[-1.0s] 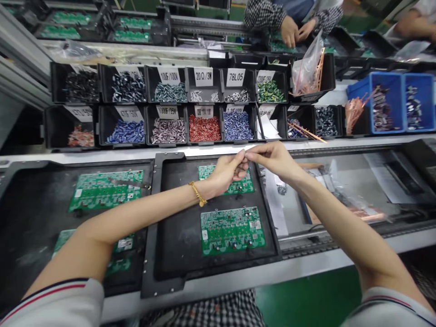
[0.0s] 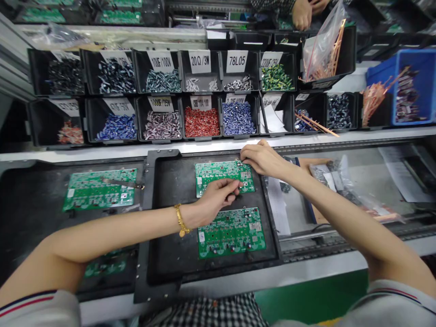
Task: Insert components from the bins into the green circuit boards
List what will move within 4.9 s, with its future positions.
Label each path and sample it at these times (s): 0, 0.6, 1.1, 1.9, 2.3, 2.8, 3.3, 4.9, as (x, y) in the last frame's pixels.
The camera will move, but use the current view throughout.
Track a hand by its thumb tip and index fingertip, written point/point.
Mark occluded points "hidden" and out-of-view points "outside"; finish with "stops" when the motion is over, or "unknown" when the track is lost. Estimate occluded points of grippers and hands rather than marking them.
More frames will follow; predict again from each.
left hand: (241, 181)/(243, 187) (239, 181)/(243, 183) (242, 181)/(243, 189) (248, 215)/(250, 224) (247, 212)/(247, 222) (245, 217)/(250, 223) (243, 207)/(245, 214) (119, 52)/(137, 72)
right hand: (244, 159)/(242, 164) (248, 158)/(242, 163) (246, 187)/(241, 191) (255, 209)/(253, 211) (256, 208)/(256, 213) (257, 211)/(252, 213) (263, 206)/(253, 211) (253, 154)/(246, 161)

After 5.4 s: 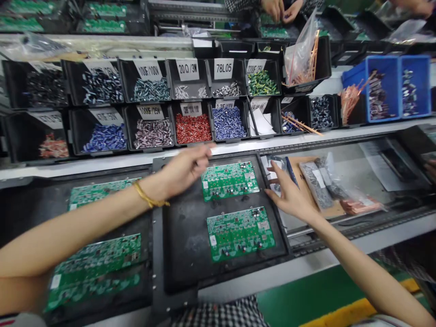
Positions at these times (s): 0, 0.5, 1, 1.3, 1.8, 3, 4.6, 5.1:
black tray with two green circuit boards: (221, 223) (237, 215) stops
handful of black capacitors: (202, 162) (245, 200) (237, 196) (236, 198) (235, 203) (253, 223) hidden hidden
left hand: (206, 149)/(213, 146) (258, 185)/(253, 203) (245, 187)/(249, 189) (244, 187)/(250, 192) (237, 191)/(243, 201) (255, 213)/(263, 222) (157, 88)/(158, 94) unknown
right hand: (269, 189)/(273, 160) (253, 196)/(251, 197) (269, 164)/(267, 164) (267, 164)/(267, 164) (243, 190)/(244, 189) (272, 217)/(269, 216) (241, 240)/(238, 243) (240, 239)/(238, 241)

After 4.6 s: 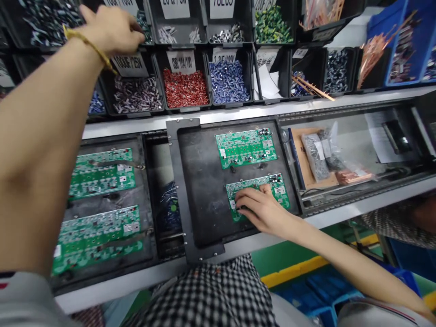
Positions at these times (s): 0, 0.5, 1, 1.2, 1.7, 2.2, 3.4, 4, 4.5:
black tray with two green circuit boards: (78, 207) (78, 207) (78, 207) (78, 207) (78, 207) hidden (213, 183) (211, 187) (211, 187)
right hand: (241, 208)/(238, 211) (240, 207)/(238, 209) (234, 212)/(236, 211) (252, 186)/(250, 183) (290, 177)/(283, 176) (290, 180)/(286, 182) (258, 149)/(248, 143) (267, 201)/(249, 193) (245, 175)/(242, 177)

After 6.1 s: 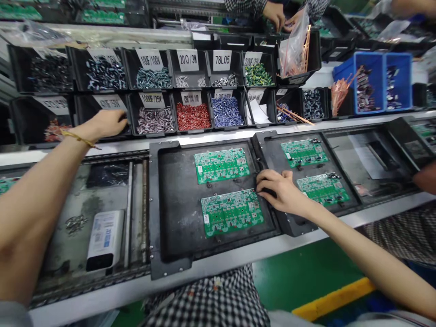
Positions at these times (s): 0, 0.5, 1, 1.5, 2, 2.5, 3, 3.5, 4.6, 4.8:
handful of blue capacitors: hidden (96, 108) (209, 194) (205, 205) (204, 194) (207, 197) (211, 195) (211, 193) (217, 197) (219, 208)
left hand: (129, 119)/(123, 118) (88, 96)/(89, 96) (217, 182)/(224, 183) (215, 190)/(216, 199) (207, 187)/(212, 191) (214, 185)/(219, 188) (218, 184)/(224, 188) (216, 179)/(223, 190) (224, 184)/(228, 194) (226, 190)/(228, 204)
right hand: (263, 191)/(260, 195) (262, 193)/(260, 196) (258, 193)/(258, 198) (218, 182)/(217, 184) (211, 174)/(212, 177) (223, 175)/(224, 178) (225, 171)/(228, 173) (223, 172)/(228, 174) (239, 170)/(240, 171) (232, 192)/(231, 191)

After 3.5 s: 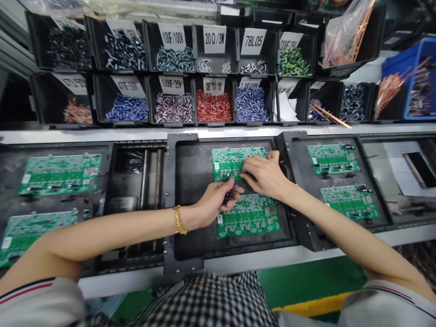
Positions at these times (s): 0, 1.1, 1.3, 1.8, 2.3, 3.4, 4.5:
handful of blue capacitors: (228, 194) (236, 200) (238, 213) (230, 280) (231, 269) (227, 230) (241, 225)
left hand: (235, 180)/(242, 192) (245, 187)/(248, 197) (248, 194)/(248, 209) (239, 252)/(248, 272) (240, 248)/(247, 261) (236, 210)/(243, 221) (249, 203)/(248, 226)
right hand: (242, 172)/(246, 174) (260, 171)/(260, 172) (254, 197)/(251, 195) (234, 229)/(237, 229) (235, 228)/(238, 229) (257, 226)/(254, 228) (251, 220)/(249, 218)

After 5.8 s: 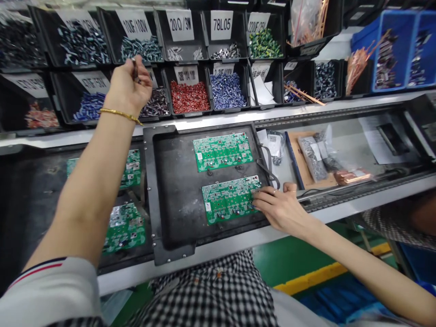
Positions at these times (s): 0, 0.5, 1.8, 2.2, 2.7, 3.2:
handful of pinkish-brown capacitors: (138, 74) (228, 198) (234, 198) (237, 195) (238, 198) (238, 182)
left hand: (137, 63)/(140, 57) (234, 185)/(240, 196) (242, 186)/(242, 195) (243, 183)/(242, 194) (250, 189)/(247, 200) (240, 172)/(241, 184)
right hand: (264, 202)/(256, 207) (254, 207)/(257, 209) (250, 179)/(253, 181) (248, 186)/(250, 186) (256, 179)/(254, 181) (246, 178)/(244, 179)

